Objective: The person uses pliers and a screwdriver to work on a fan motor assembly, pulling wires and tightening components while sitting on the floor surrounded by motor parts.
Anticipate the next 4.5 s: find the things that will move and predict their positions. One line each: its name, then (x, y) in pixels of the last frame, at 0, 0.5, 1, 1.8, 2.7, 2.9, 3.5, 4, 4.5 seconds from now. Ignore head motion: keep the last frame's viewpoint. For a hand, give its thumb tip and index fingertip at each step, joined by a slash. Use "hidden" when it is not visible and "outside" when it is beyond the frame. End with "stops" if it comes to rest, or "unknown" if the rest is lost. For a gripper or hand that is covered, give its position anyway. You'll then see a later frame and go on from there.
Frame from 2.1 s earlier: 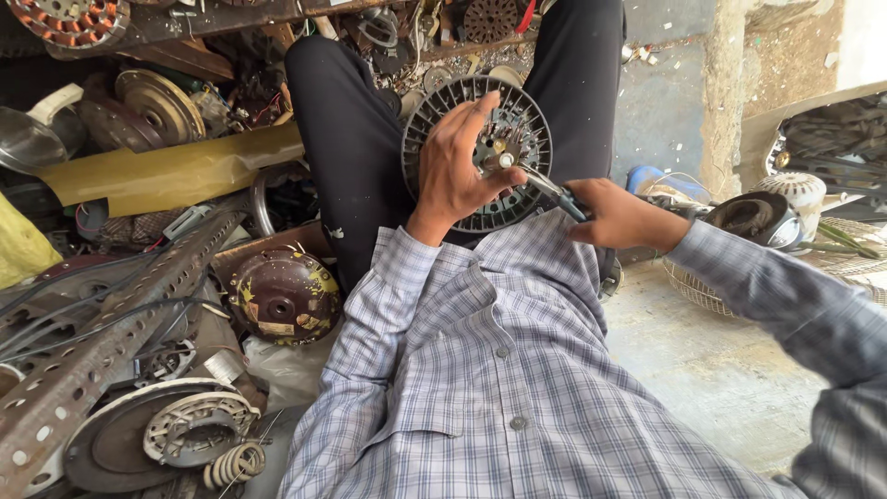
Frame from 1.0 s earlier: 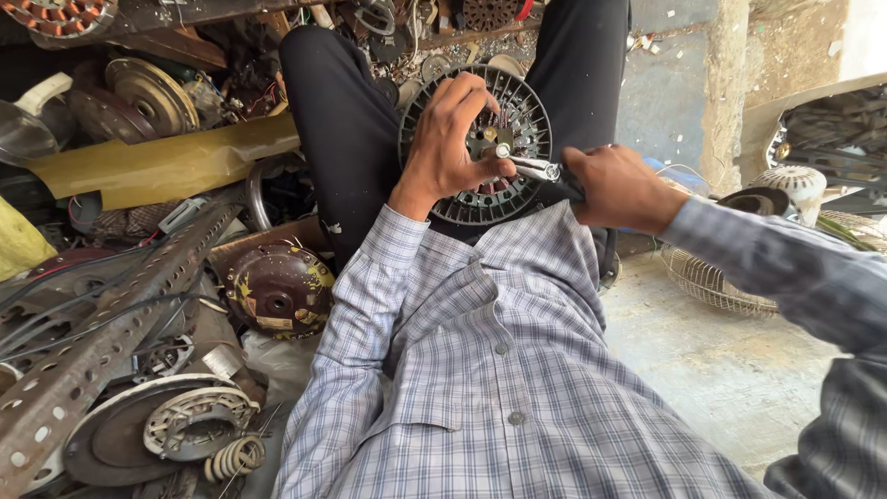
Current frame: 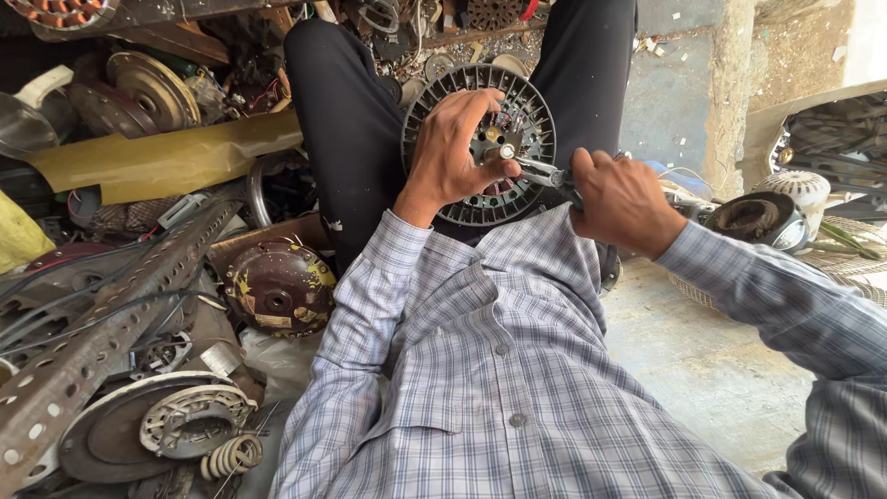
green-handled needle-nose pliers: (561, 179) (563, 183) (571, 197) (572, 181) (578, 179) (567, 196) (553, 175) (585, 184) (558, 174)
motor stator with copper coils and shaft: (493, 137) (498, 135) (511, 140) (492, 139) (491, 127) stops
round black ribbed fan motor housing: (478, 146) (482, 140) (496, 148) (479, 149) (474, 140) stops
left hand: (517, 172)/(499, 99) (516, 169)/(500, 101) (539, 177)/(521, 105) (527, 171)/(500, 88) (511, 164)/(494, 84) (504, 154)/(495, 84) (509, 153)/(493, 85) (515, 154)/(492, 73) (514, 152)/(498, 75)
right hand: (583, 209)/(595, 180) (582, 220)/(570, 198) (591, 233)/(575, 205) (589, 213)/(594, 178) (590, 220)/(575, 189) (585, 233)/(576, 202) (574, 207)/(573, 181) (600, 213)/(604, 188) (577, 205)/(590, 181)

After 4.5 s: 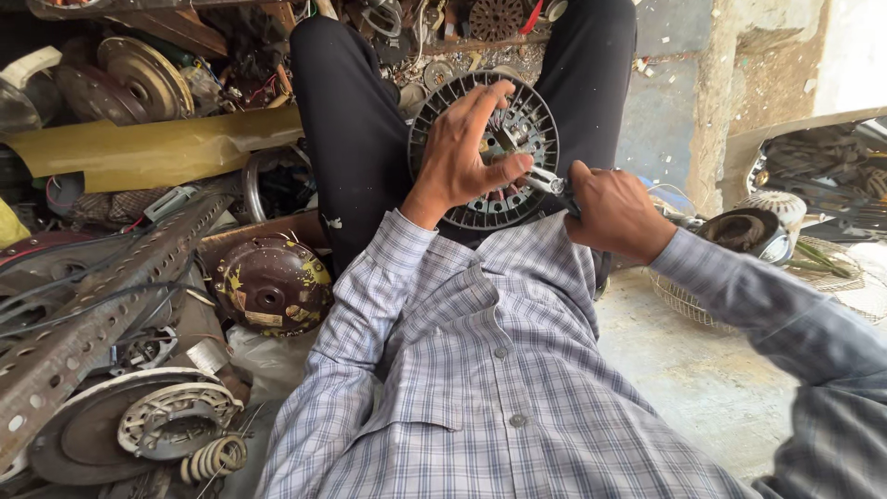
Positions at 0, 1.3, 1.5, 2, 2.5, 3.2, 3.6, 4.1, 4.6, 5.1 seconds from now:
green-handled needle-nose pliers: (559, 187) (561, 175) (583, 187) (561, 184) (569, 176) (566, 175) (575, 184) (560, 174) (564, 173) (565, 204)
left hand: (523, 164)/(508, 89) (532, 160)/(503, 78) (532, 157)/(501, 80) (529, 151)/(494, 74) (527, 147)/(493, 78) (537, 159)/(509, 87) (531, 150)/(504, 74) (529, 152)/(501, 82) stops
right hand: (576, 219)/(590, 196) (576, 197)/(585, 170) (599, 215)/(606, 191) (580, 220)/(592, 202) (577, 208)/(591, 184) (575, 193)/(591, 166) (599, 217)/(608, 192) (585, 206)/(595, 181) (589, 206)/(596, 185) (576, 237)/(569, 208)

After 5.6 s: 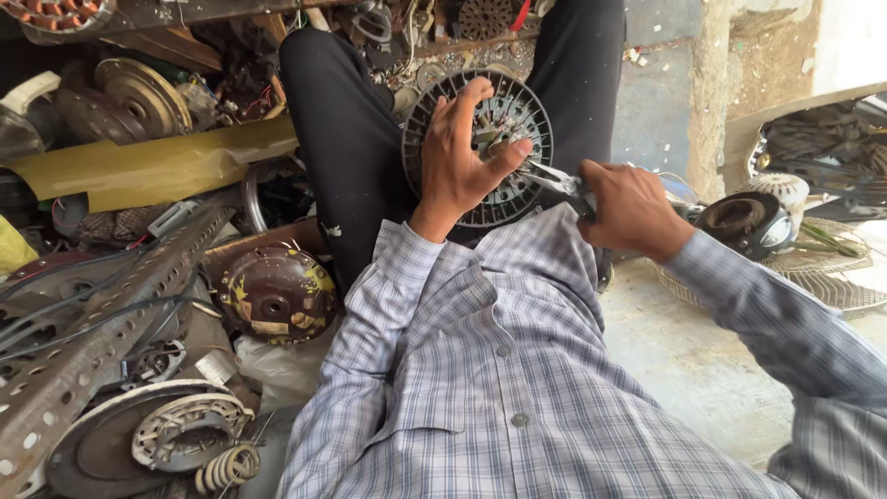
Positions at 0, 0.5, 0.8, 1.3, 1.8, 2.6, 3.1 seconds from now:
green-handled needle-nose pliers: (572, 187) (552, 188) (559, 197) (612, 158) (605, 171) (595, 189) (549, 233)
motor stator with copper coils and shaft: (493, 136) (494, 130) (497, 132) (506, 135) (550, 110) (503, 146) (495, 150)
left hand: (523, 145)/(486, 76) (526, 142)/(485, 83) (521, 143)/(483, 79) (407, 122)/(466, 148) (401, 74)/(430, 80) (467, 106)/(466, 84) (488, 93)/(468, 101)
right hand: (587, 218)/(594, 190) (566, 221)/(577, 203) (574, 227)/(569, 206) (591, 174)/(581, 171) (540, 186)/(563, 70) (594, 243)/(579, 205) (578, 283)/(546, 255)

